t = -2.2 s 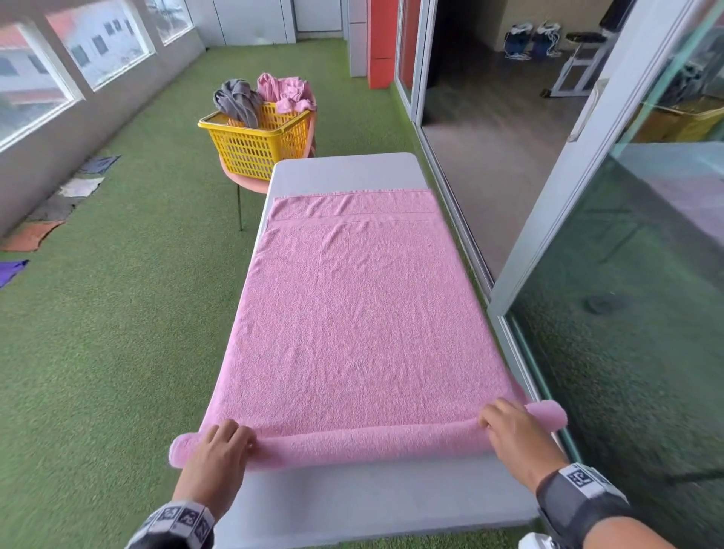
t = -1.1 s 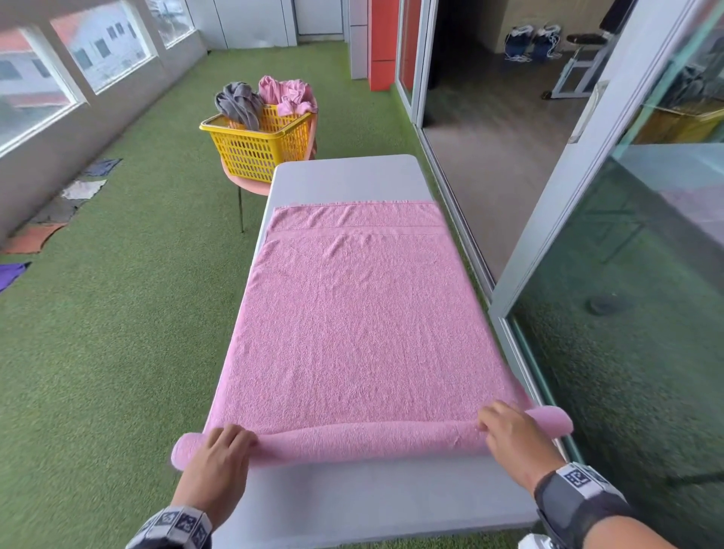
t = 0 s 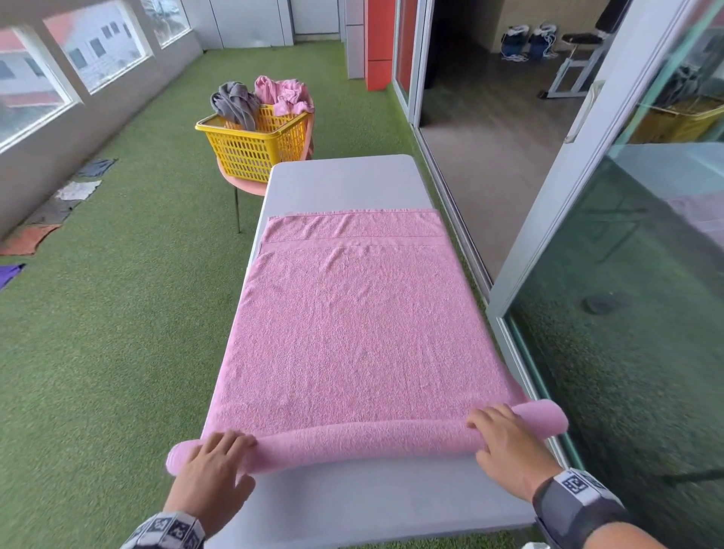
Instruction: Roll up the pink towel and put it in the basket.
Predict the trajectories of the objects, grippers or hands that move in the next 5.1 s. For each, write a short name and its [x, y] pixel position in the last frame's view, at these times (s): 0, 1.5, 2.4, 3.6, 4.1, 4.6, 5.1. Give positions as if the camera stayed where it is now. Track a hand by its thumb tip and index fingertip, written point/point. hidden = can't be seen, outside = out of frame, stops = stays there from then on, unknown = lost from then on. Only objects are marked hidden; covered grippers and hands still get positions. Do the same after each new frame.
pink towel: [360, 332] [360, 344] [361, 356] [363, 362] [363, 361] [365, 372] [365, 372]
left hand: [245, 491]/[253, 458] [249, 481]/[243, 481] [252, 478]/[239, 490] [254, 466]/[239, 482] [256, 456]/[257, 456] [256, 470]/[244, 481] [255, 452]/[258, 452]
right hand: [483, 446]/[466, 430] [483, 445]/[499, 458] [479, 441]/[490, 451] [478, 442]/[480, 448] [484, 431]/[472, 429] [475, 437]/[477, 444] [479, 426]/[471, 428]

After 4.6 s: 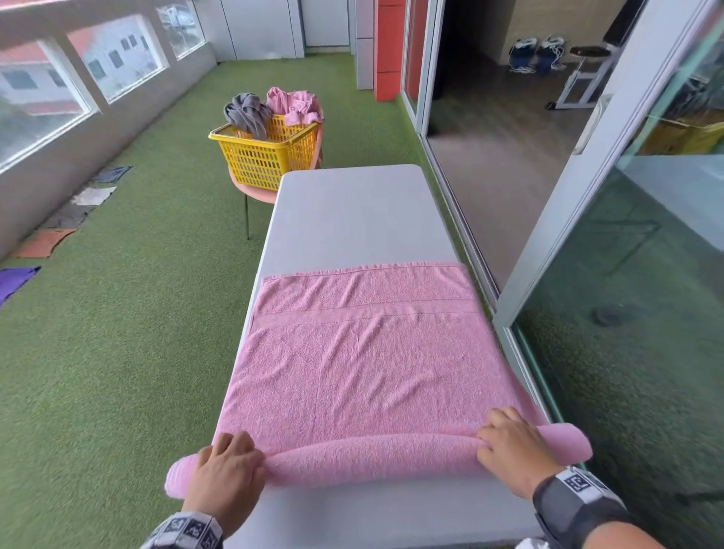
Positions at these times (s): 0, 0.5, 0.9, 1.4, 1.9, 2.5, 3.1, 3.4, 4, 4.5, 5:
pink towel: [371, 379] [372, 380] [372, 377] [375, 398] [374, 393] [379, 409] [376, 409] [377, 424] [377, 414] [371, 437] [379, 432]
left hand: [262, 475]/[251, 485] [261, 457]/[264, 457] [265, 483]/[269, 460] [270, 465]/[268, 463] [263, 492]/[268, 456] [265, 460]/[271, 444] [270, 482]/[266, 470] [265, 464]/[263, 472] [270, 476]/[272, 441] [264, 470]/[248, 484] [266, 454]/[266, 451]
right hand: [482, 447]/[483, 455] [485, 436]/[478, 438] [486, 452]/[463, 417] [479, 442]/[495, 458] [488, 459]/[469, 429] [478, 433]/[487, 451] [488, 452]/[472, 433] [479, 441]/[495, 454] [480, 442]/[470, 430] [479, 447]/[479, 454] [480, 428]/[477, 429]

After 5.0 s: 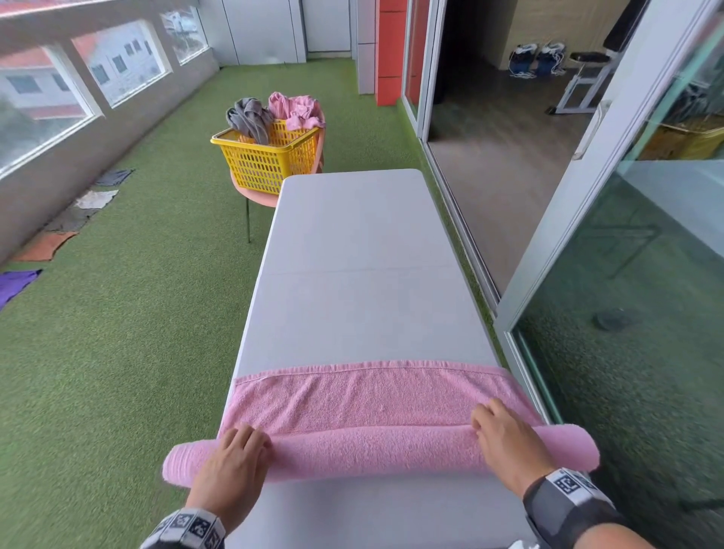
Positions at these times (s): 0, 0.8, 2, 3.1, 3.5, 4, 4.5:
pink towel: [379, 438] [378, 447] [375, 421] [354, 462] [335, 464] [196, 481] outside
left hand: [265, 460]/[265, 457] [263, 464]/[266, 453] [263, 459]/[265, 421] [318, 525]/[329, 418] [300, 507]/[312, 424] [175, 535]/[168, 447] outside
right hand: [480, 434]/[477, 436] [479, 432]/[476, 436] [498, 434]/[482, 395] [396, 494]/[371, 410] [378, 491]/[358, 418] [252, 481]/[224, 420] [71, 464]/[47, 410]

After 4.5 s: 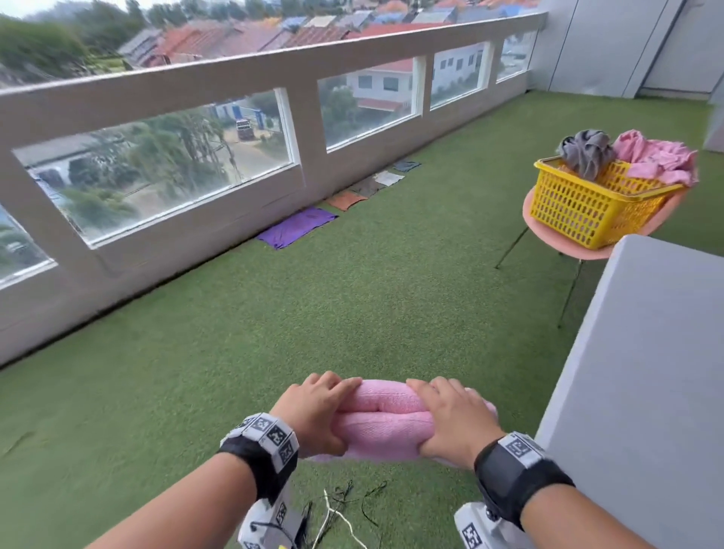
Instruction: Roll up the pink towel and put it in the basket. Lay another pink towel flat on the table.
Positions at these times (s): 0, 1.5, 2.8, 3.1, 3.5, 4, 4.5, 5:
pink towel: [382, 419] [531, 169] [597, 187] [605, 176] [610, 168] [610, 168] [610, 168] hidden
pink towel: [656, 157] [656, 157] [656, 157] [656, 157] [657, 154] [665, 132] [700, 109] [717, 93]
left hand: [344, 448]/[359, 376] [509, 182]/[528, 169] [580, 185]/[588, 188] [596, 177]/[600, 180] [642, 160]/[653, 158] [672, 134]/[673, 133] [690, 85]/[682, 81] [721, 34]/outside
right hand: [414, 444]/[407, 377] [541, 192]/[551, 177] [605, 198]/[612, 200] [616, 182]/[618, 186] [644, 168]/[655, 164] [689, 127]/[685, 128] outside outside

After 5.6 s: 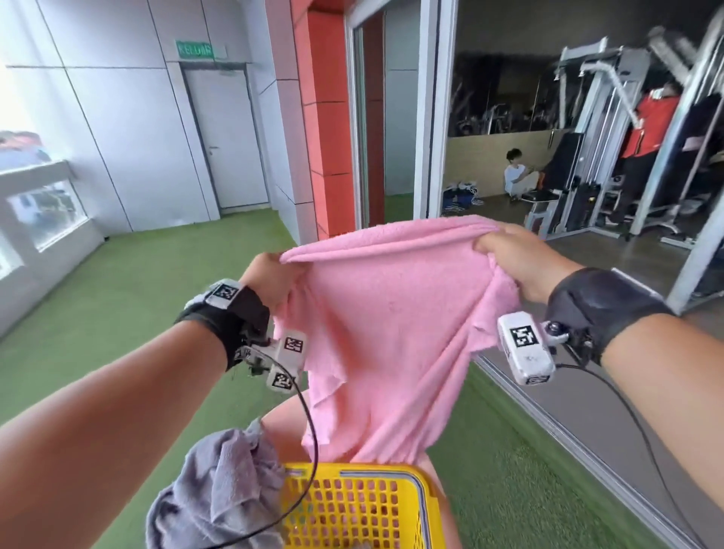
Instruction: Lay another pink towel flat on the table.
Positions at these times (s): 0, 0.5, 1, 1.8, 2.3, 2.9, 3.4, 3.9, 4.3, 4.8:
pink towel: [390, 334] [372, 311] [320, 230] [317, 227] [321, 209] [342, 213] [347, 222] [334, 217] [349, 247] [452, 254]
left hand: [312, 266]/[306, 272] [282, 208]/[261, 214] [263, 77]/[224, 54] [222, 111]/[175, 85] [231, 75]/[202, 51] [224, 55]/outside [216, 18]/[204, 35] [193, 46]/[197, 59] [250, 98]/[243, 95] [346, 43]/[348, 7]
right hand: [470, 249]/[460, 250] [468, 201]/[477, 213] [371, 110]/[393, 91] [417, 46]/[414, 49] [443, 42]/[447, 54] [448, 41]/[457, 54] [426, 120]/[454, 94] [423, 51]/[428, 51] [495, 87]/[505, 84] outside

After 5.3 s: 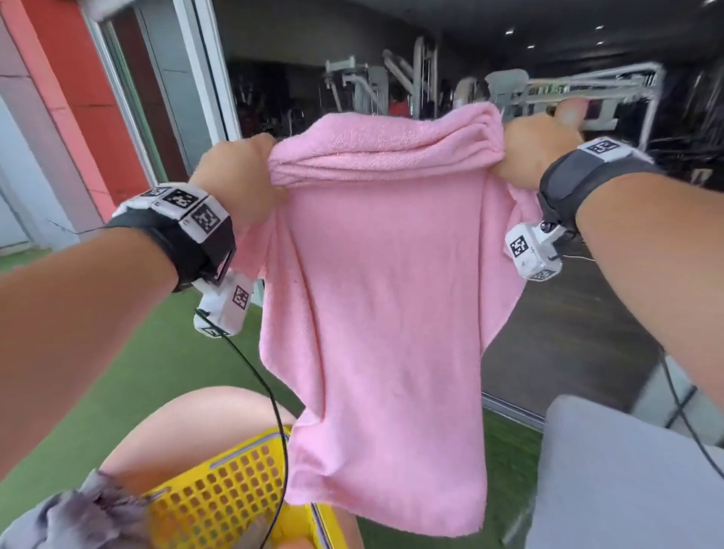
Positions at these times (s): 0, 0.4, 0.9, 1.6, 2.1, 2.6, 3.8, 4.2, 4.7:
pink towel: [390, 317] [452, 394] [472, 399] [577, 475] outside outside outside outside hidden
left hand: [282, 192]/[273, 175] [365, 303]/[359, 285] [412, 378]/[409, 354] [583, 531]/[567, 502] outside outside unknown
right hand: [505, 162]/[510, 168] [531, 258]/[535, 265] [529, 294]/[529, 299] [637, 399]/[641, 391] outside outside outside outside outside

